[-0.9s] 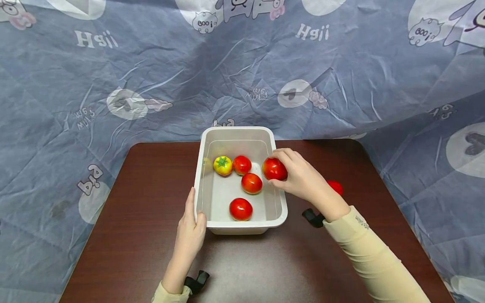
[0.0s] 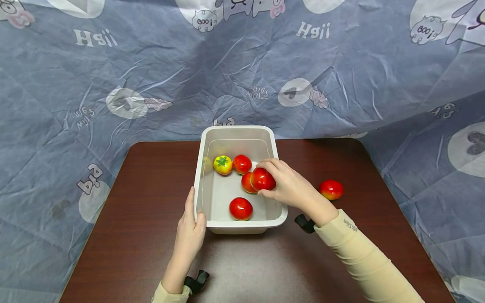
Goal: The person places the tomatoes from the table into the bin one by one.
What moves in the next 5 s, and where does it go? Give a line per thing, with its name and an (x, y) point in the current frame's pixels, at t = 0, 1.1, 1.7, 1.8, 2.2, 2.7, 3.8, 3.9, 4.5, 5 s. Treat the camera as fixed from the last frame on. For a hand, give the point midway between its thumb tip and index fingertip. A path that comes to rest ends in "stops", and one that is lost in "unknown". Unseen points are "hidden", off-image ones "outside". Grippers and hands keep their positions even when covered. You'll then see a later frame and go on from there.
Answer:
red tomato: (262, 179) (257, 211) stops
red tomato: (330, 190) (330, 190) (330, 190) (330, 190) (327, 188) (326, 189) (325, 196) (325, 196) (323, 192) (315, 183)
right hand: (264, 180) (299, 175) (323, 181) (325, 182) (329, 187) (331, 189) (327, 198) (327, 198) (325, 192) (318, 183)

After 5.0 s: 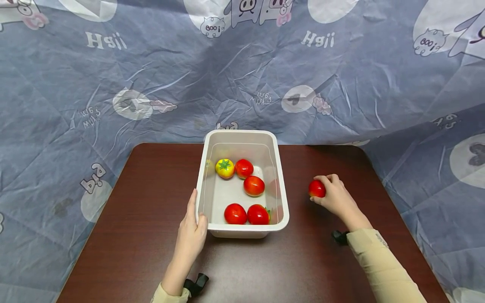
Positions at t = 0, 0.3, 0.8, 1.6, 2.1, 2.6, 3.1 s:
red tomato: (318, 189) (313, 185) (302, 175) (288, 168) (272, 173) (242, 200) (242, 200)
right hand: (320, 189) (316, 184) (305, 175) (290, 166) (273, 171) (269, 175) unknown

